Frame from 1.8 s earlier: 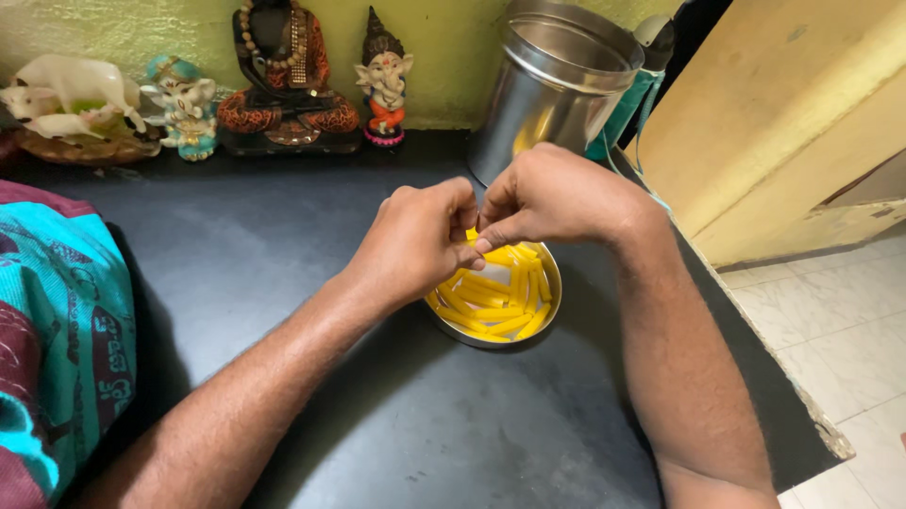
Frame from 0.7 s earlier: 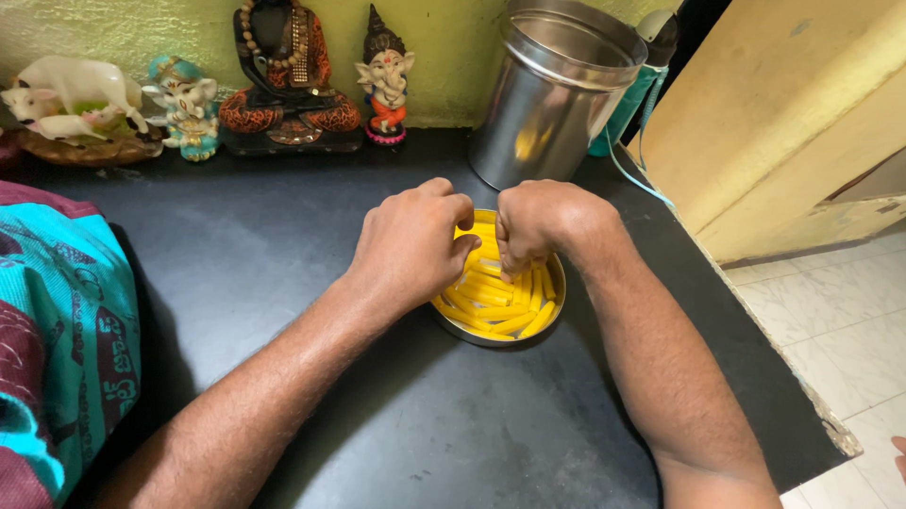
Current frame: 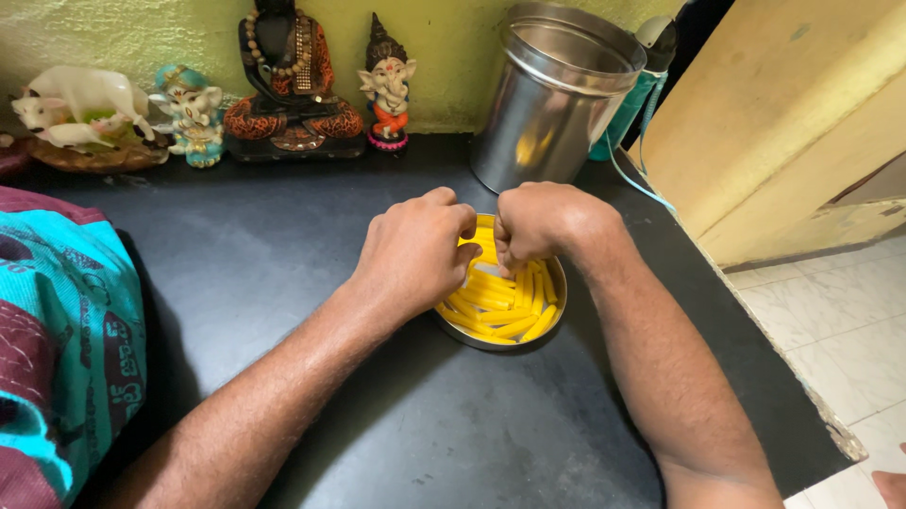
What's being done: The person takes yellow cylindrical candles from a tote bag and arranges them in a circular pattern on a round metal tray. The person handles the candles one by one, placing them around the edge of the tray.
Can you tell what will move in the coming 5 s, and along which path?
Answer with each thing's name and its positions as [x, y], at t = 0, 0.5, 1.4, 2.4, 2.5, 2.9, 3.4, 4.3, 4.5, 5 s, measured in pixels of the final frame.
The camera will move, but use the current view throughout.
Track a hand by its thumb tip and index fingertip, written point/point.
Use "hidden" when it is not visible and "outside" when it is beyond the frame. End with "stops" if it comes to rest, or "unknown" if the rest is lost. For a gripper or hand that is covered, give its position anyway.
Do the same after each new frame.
teal and maroon tote bag: [65, 342] [65, 342] outside [17, 343] stops
small bunch of yellow candles: hidden hidden hidden outside outside [520, 133] [434, 157] [454, 195] [454, 199] [445, 219]
left hand: [470, 253]/[465, 236] [465, 246]/[487, 222] outside outside unknown
right hand: [513, 273]/[512, 259] [487, 234]/[484, 217] outside [299, 338]/[275, 291] [366, 305]/[353, 248] [549, 188]/[530, 148] [506, 264]/[502, 243] [497, 266]/[488, 254] [490, 258]/[489, 245] [487, 262]/[478, 250]

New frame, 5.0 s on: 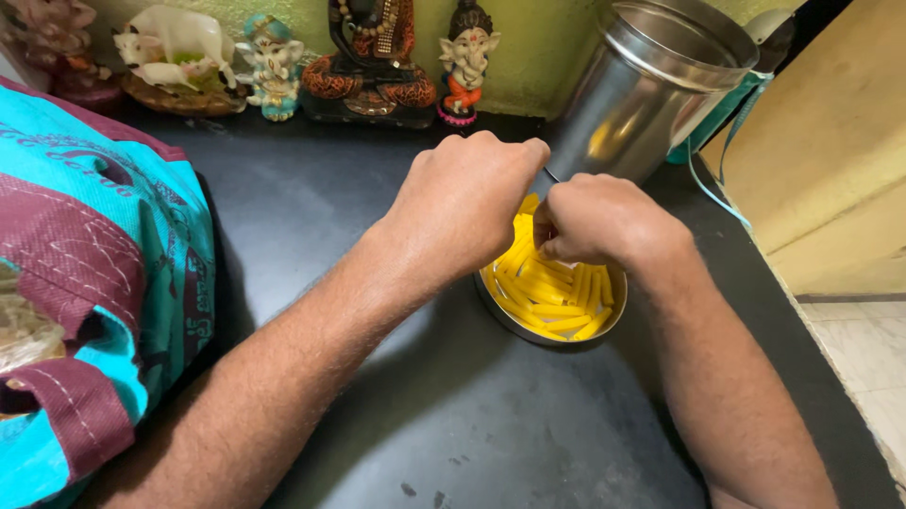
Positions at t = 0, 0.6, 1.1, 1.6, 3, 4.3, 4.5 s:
left hand: [509, 198]/[521, 170] [514, 218]/[535, 140] [498, 242]/[539, 172] [491, 262]/[529, 208] [490, 276]/[518, 225] unknown
right hand: [555, 255]/[545, 241] [533, 245]/[530, 216] [570, 254]/[565, 236] [580, 255]/[579, 238] [561, 240]/[559, 228] [357, 319]/[255, 301] [8, 423]/outside

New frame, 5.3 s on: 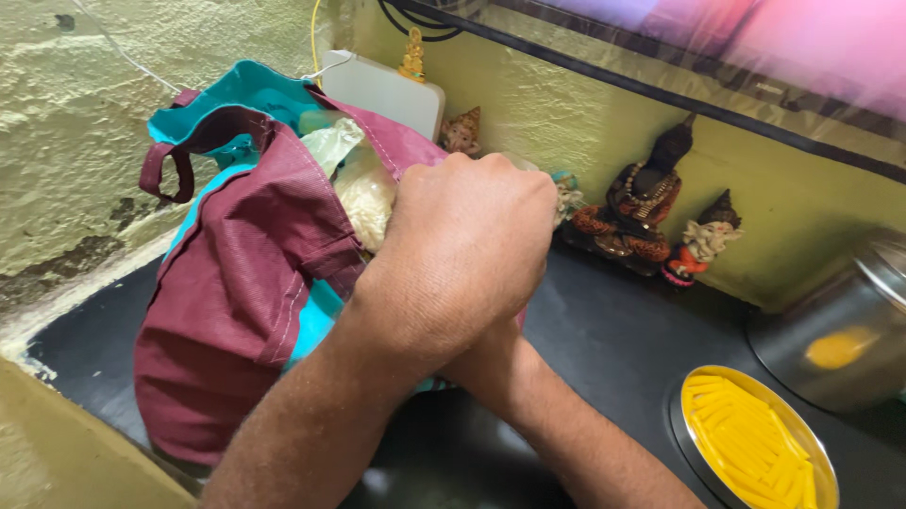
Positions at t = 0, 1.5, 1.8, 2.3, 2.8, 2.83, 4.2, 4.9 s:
teal and maroon tote bag: [304, 262] [319, 267] [319, 267] [314, 273] [320, 268] [319, 267] [393, 267] [393, 267]
left hand: [514, 238]/[509, 230] [584, 350]/[568, 345] [520, 261]/[512, 260] [548, 284]/[547, 284] [553, 281]/[549, 279] [552, 281]/[548, 279] [681, 339]/[621, 307] [643, 437]/[641, 402]
right hand: [399, 314]/[397, 267] [766, 372]/[776, 328] [512, 406]/[471, 390] [503, 353]/[500, 331] [463, 345]/[461, 328] [462, 349]/[461, 332] [558, 382]/[556, 376] [840, 415]/[838, 398]

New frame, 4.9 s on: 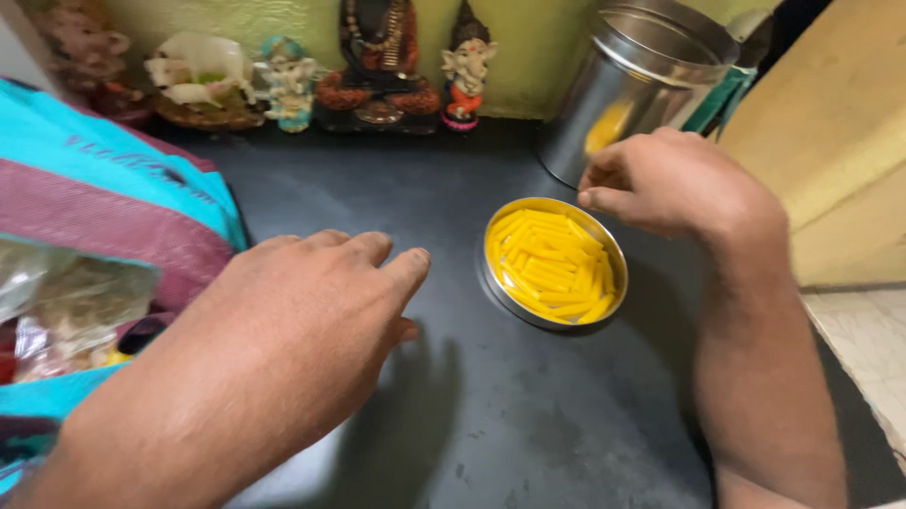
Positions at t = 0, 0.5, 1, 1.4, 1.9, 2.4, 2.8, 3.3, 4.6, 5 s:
teal and maroon tote bag: [99, 247] outside outside outside outside outside outside [16, 302] [55, 312] [55, 312]
yellow cylindrical candle: hidden hidden hidden hidden outside [20, 304] outside [52, 270] hidden hidden
left hand: [401, 337]/[390, 297] [70, 440]/outside outside [45, 491]/outside outside outside outside outside [553, 392]/[544, 368] outside
right hand: [594, 202]/[592, 185] [235, 347]/[117, 344] [145, 372]/[57, 304] [84, 355]/[33, 334] [22, 381]/outside [116, 309]/[33, 276] [91, 364]/outside [252, 247]/[47, 202] [579, 201]/[543, 159] [260, 297]/[169, 46]

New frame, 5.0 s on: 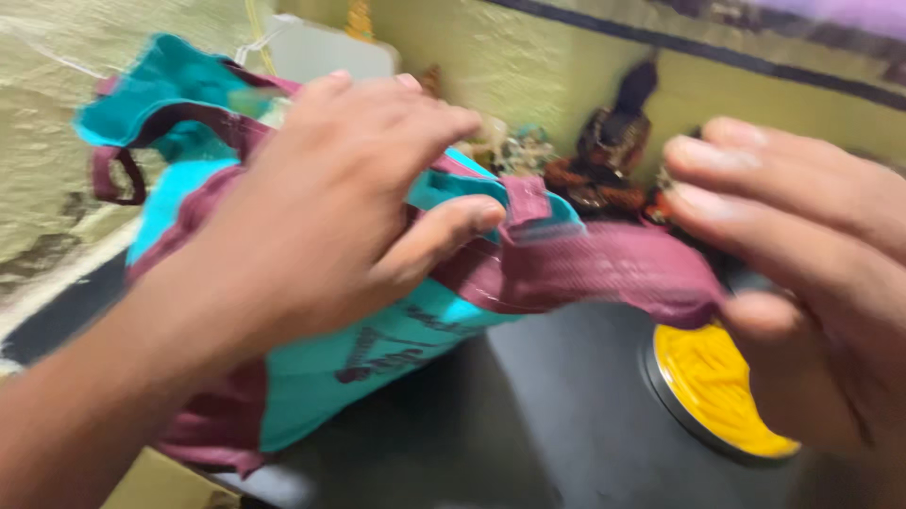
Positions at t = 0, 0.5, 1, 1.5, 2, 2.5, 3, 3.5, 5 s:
teal and maroon tote bag: [319, 276] [342, 293] [355, 284] [353, 277] [333, 274] [362, 259] [362, 259] [362, 259] [334, 272]
yellow cylindrical candle: hidden hidden hidden [419, 308] [410, 316] [567, 289] [793, 329] hidden hidden
left hand: [478, 215]/[458, 141] [332, 434]/[309, 448] [348, 460]/[352, 443] [329, 341]/[316, 312] [363, 320]/[369, 305] [461, 320]/[486, 287] [683, 408]/[724, 337] [662, 396]/[629, 379] [379, 393]/[381, 356]
right hand: [713, 307]/[700, 186] [442, 417]/[421, 346] [472, 400]/[477, 386] [456, 327]/[427, 291] [413, 332]/[408, 304] [574, 304]/[576, 275] [808, 337]/[793, 306] [783, 335]/[782, 291] [440, 375]/[433, 350]

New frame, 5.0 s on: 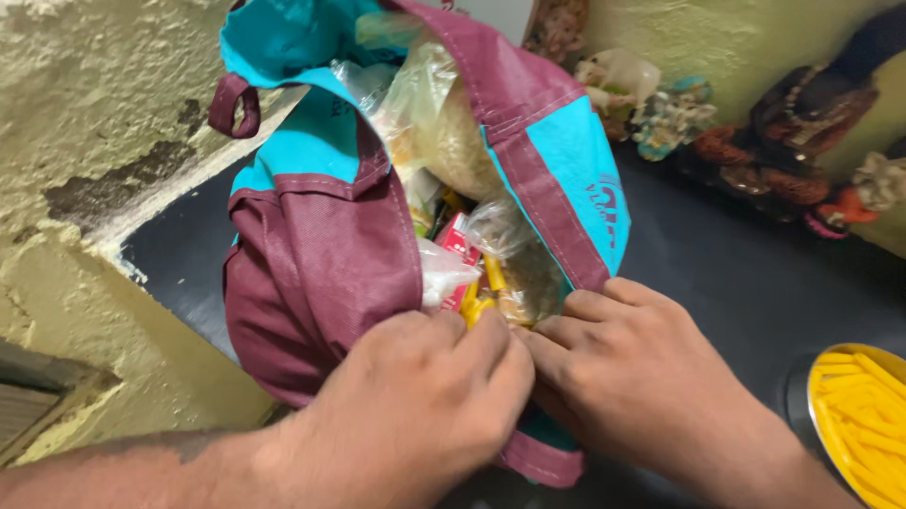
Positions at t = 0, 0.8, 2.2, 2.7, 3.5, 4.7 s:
teal and maroon tote bag: [425, 226] [598, 282] [427, 250] [417, 238] [429, 242] [421, 241]
plastic packet of pale grains: [453, 134] [453, 134] [484, 126] [451, 83] [443, 97] [500, 122]
clear plastic packet: [512, 254] [512, 254] [512, 254] [537, 252] [564, 241] [509, 236]
left hand: [473, 406]/[483, 363] outside [451, 233]/[427, 204] [532, 181]/[551, 162] [560, 195]/[577, 184] [445, 145]/[451, 100]
right hand: [541, 385]/[536, 352] outside [578, 233]/[570, 153] [579, 231]/[595, 189] [652, 236]/[640, 213] [588, 283]/[544, 223]

